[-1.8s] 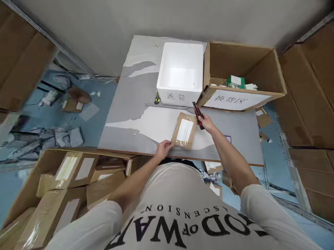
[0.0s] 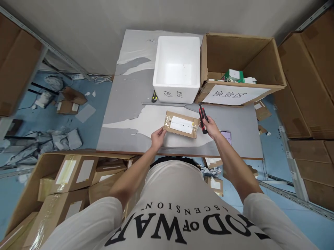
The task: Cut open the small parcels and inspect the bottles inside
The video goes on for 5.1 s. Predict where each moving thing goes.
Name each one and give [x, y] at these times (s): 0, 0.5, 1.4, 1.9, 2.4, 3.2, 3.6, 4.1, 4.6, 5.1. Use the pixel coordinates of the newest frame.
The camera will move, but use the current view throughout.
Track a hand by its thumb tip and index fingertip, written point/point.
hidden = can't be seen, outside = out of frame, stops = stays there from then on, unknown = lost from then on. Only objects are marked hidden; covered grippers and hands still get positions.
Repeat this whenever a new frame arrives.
red and black utility knife: [203, 119] [204, 117] [205, 134] [207, 139] [214, 137] [203, 130] [203, 137] stops
left hand: [166, 130]/[164, 126] [167, 131]/[161, 123] [179, 137]/[175, 116] [180, 137]/[175, 116] [179, 136]/[174, 116] [178, 145]/[178, 131] [176, 144]/[177, 130] [176, 144]/[177, 129] [176, 145]/[177, 130] [176, 142]/[177, 130]
right hand: [202, 119]/[201, 118] [203, 120]/[202, 117] [205, 141]/[203, 134] [207, 146]/[204, 141] [214, 142]/[215, 135] [198, 127]/[202, 117] [176, 125]/[171, 118] [175, 121]/[171, 117] [177, 114]/[175, 112] [191, 116]/[184, 113]

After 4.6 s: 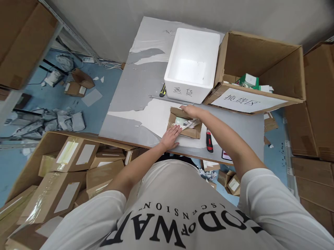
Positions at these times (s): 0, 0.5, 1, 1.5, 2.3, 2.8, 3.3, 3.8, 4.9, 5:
left hand: [178, 144]/[182, 129] [178, 141]/[182, 129] [167, 132]/[177, 116] [168, 130]/[176, 116] [182, 134]/[177, 130] [172, 139]/[169, 115] [175, 133]/[167, 115] [174, 125]/[176, 124] [181, 125]/[179, 125] [178, 127]/[177, 128]
right hand: [185, 113]/[182, 110] [198, 116]/[192, 113] [181, 133]/[181, 124] [181, 140]/[177, 135] [187, 133]/[186, 135] [187, 139]/[202, 126] [191, 136]/[203, 124] [190, 125]/[184, 120] [192, 123]/[193, 118] [193, 123]/[194, 118]

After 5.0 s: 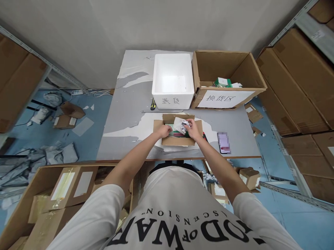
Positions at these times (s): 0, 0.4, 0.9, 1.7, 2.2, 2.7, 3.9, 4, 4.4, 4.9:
small cardboard parcel: [177, 133] [177, 133] [177, 133] [177, 133] [177, 133] [177, 133] [172, 127] [170, 125] [163, 115] [163, 114]
crumpled white packing paper: [181, 126] [184, 126] [188, 125] [255, 182] hidden hidden hidden hidden hidden hidden
green and white product box: [177, 133] [177, 133] [177, 133] [177, 133] [177, 133] [178, 129] [178, 121] [179, 117] [184, 133] [180, 136]
left hand: [173, 133]/[172, 134] [171, 137]/[172, 137] [183, 127]/[183, 127] [221, 162]/[224, 161] [198, 135]/[200, 131] [174, 133]/[172, 131] [172, 138]/[171, 137] [168, 135]/[168, 134] [163, 127]/[162, 125] [174, 140]/[176, 127]
right hand: [185, 125]/[185, 121] [187, 127]/[187, 122] [192, 125]/[192, 122] [258, 182]/[257, 182] [216, 139]/[220, 132] [184, 130]/[184, 126] [180, 127]/[181, 117] [183, 124]/[183, 112] [185, 141]/[184, 130] [180, 143]/[179, 135]

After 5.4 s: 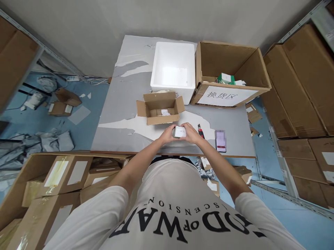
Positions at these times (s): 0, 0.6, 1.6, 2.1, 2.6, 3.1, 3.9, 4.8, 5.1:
green and white product box: [180, 133] [180, 134] [183, 134] [181, 134] [179, 135] [181, 134] [182, 138] [184, 142] [184, 142]
cream insulated bottle: hidden hidden [183, 131] [183, 131] [179, 131] [181, 129] [186, 115] [197, 123] [195, 126]
left hand: [181, 140]/[178, 127] [178, 138]/[179, 124] [178, 136]/[183, 138] [181, 143]/[177, 135] [185, 141]/[178, 127] [185, 137]/[180, 122] [184, 140]/[179, 121] [185, 141]/[185, 133] [184, 144]/[186, 135]
right hand: [179, 138]/[180, 127] [183, 137]/[179, 137] [185, 139]/[187, 136] [182, 132]/[185, 132] [179, 136]/[181, 131] [182, 133]/[184, 126] [192, 102]/[192, 96] unknown

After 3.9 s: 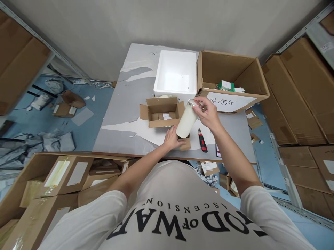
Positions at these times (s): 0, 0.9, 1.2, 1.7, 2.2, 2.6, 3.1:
cream insulated bottle: [187, 119] [198, 127] [196, 130] [188, 125] [183, 124] [182, 125] [179, 124]
left hand: [185, 143]/[180, 125] [186, 144]/[186, 137] [185, 147]/[187, 139] [186, 145]/[179, 135] [176, 137]/[178, 133] [183, 143]/[175, 134] [170, 136]/[179, 135]

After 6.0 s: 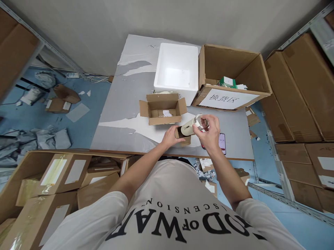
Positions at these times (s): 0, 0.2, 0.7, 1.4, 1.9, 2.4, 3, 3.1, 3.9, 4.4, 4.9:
green and white product box: [182, 136] [181, 136] [180, 134] [179, 134] [183, 135] [182, 133] [183, 133] [182, 132] [247, 65] [222, 77] [215, 83]
cream insulated bottle: [192, 126] [190, 128] [182, 131] [182, 131] hidden hidden hidden hidden hidden hidden hidden
left hand: [186, 141]/[180, 127] [186, 141]/[180, 127] [184, 140]/[180, 128] [183, 140]/[177, 129] [180, 147]/[180, 131] [181, 139]/[180, 131] [181, 138]/[180, 128] [181, 138]/[180, 129] [173, 128]/[174, 123] [167, 130]/[167, 120] [165, 131]/[166, 120]
right hand: [195, 127]/[200, 119] [193, 128]/[198, 121] [182, 134]/[184, 127] [182, 135]/[183, 130] [194, 143]/[185, 136] [185, 132]/[183, 126] [185, 130]/[181, 127] [185, 136]/[182, 130] [263, 63]/[277, 53] [220, 76]/[229, 71] [210, 84]/[218, 82]

